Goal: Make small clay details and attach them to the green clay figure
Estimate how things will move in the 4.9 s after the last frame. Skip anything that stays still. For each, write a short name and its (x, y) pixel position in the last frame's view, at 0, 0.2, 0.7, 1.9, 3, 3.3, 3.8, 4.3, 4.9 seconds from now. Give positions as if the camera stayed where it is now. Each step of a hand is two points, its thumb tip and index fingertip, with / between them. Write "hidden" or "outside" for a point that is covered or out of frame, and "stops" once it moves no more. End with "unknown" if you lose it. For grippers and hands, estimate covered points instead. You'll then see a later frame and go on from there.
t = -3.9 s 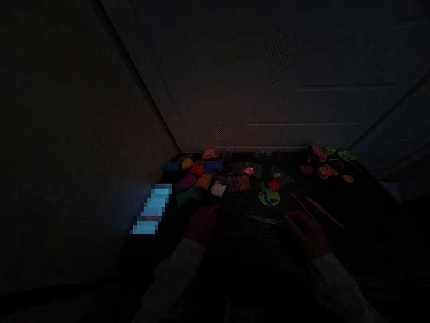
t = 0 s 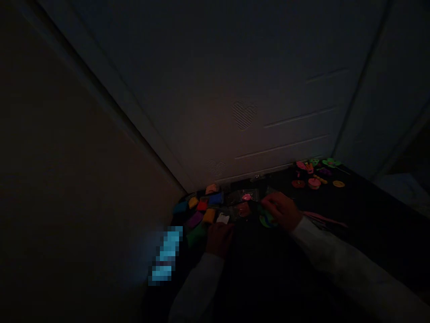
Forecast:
small pink clay strip: hidden (258, 212) (258, 210) (244, 206) (243, 209) (242, 207) (244, 209) (246, 210) (251, 225)
left hand: (231, 233)/(235, 228) (231, 235)/(236, 227) (245, 224)/(245, 221) (242, 208)/(245, 208) (243, 209)/(244, 210) (243, 210)/(241, 208) (242, 209)/(241, 203) (246, 211)/(244, 202) (218, 200)/(220, 199)
right hand: (264, 204)/(264, 206) (258, 213)/(259, 211) (261, 214)/(258, 210) (248, 210)/(245, 206) (254, 210)/(252, 202) (254, 210)/(252, 203) (255, 210)/(250, 204) (248, 215)/(245, 207) (260, 249)/(257, 244)

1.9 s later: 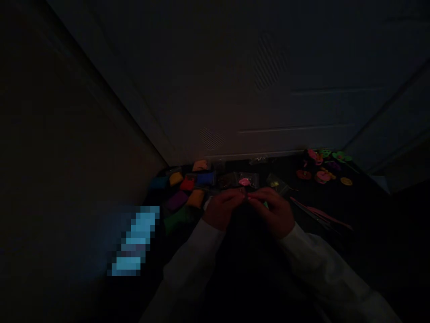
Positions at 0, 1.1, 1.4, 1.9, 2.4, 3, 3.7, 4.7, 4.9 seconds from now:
small pink clay strip: (246, 196) (245, 200) (244, 197) (246, 199) (248, 201) (249, 217) (251, 233) hidden hidden
left hand: (242, 197)/(245, 197) (245, 201)/(246, 200) (246, 202)/(242, 197) (244, 200)/(242, 191) (248, 202)/(245, 190) (211, 182)/(214, 181) (201, 180)/(205, 179) stops
right hand: (252, 202)/(247, 197) (260, 203)/(259, 194) (260, 203)/(258, 195) (261, 204)/(256, 196) (250, 208)/(249, 197) (253, 243)/(249, 236) (255, 237)/(253, 233) (255, 267)/(246, 236) (254, 265)/(246, 234)

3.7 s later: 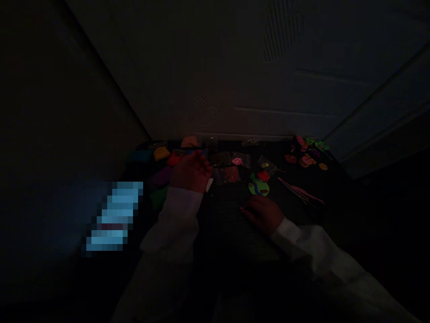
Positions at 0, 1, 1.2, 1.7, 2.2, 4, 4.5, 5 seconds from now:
right hand: (245, 211)/(243, 209) (245, 236)/(236, 211) (244, 234)/(237, 209) (241, 236)/(234, 209) unknown

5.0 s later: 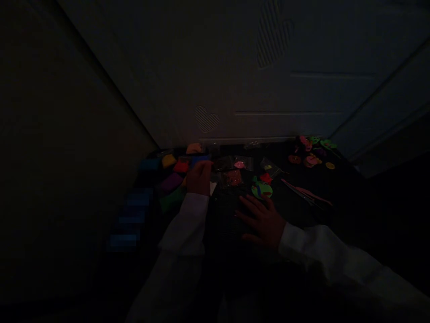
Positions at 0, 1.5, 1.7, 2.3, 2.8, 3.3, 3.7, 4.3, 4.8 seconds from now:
left hand: (209, 163)/(213, 164) (215, 165)/(216, 165) (215, 165)/(216, 166) (216, 165)/(217, 166) (217, 165)/(218, 166) (240, 185)/(241, 183) (157, 192)/(158, 185) (170, 194)/(168, 188) (242, 198)/(245, 195)

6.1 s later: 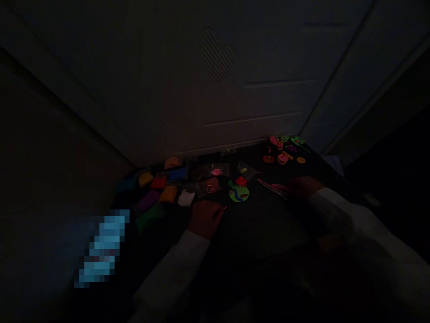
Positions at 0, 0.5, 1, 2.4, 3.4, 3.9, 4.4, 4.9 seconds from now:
pink sculpting knife: (284, 188) (260, 201) (240, 214) (239, 216) (243, 214) (267, 192) (268, 190) (272, 185)
small pink clay strip: (224, 208) (224, 211) (225, 210) (199, 214) (207, 210) (210, 202) (208, 202) hidden
left hand: (222, 212)/(222, 211) (224, 213)/(223, 212) (223, 212)/(222, 212) (199, 215)/(198, 213) (206, 210)/(203, 209) (210, 203)/(210, 200) (207, 207)/(208, 202) (209, 207)/(211, 203)
right hand: (287, 189)/(290, 191) (263, 205)/(261, 202) (240, 220)/(237, 216) (238, 222)/(236, 220) (250, 221)/(246, 216) (271, 202)/(269, 196) (271, 199)/(269, 194) (275, 192)/(273, 187)

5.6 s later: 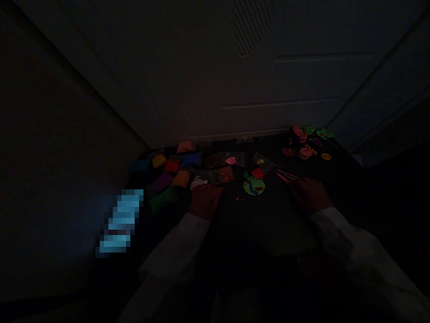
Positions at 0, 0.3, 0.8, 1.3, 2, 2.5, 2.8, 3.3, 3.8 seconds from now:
tiny pink clay bit: (237, 198) (237, 198) (237, 198) (237, 198) (237, 198) (237, 196) (232, 188) (225, 185) hidden
left hand: (220, 194)/(224, 190) (221, 194)/(224, 186) (221, 195)/(223, 187) (225, 196)/(223, 195) (231, 200)/(232, 194) (237, 199)/(239, 198) (232, 192)/(232, 189) (225, 185)/(223, 184) (219, 184)/(218, 177)

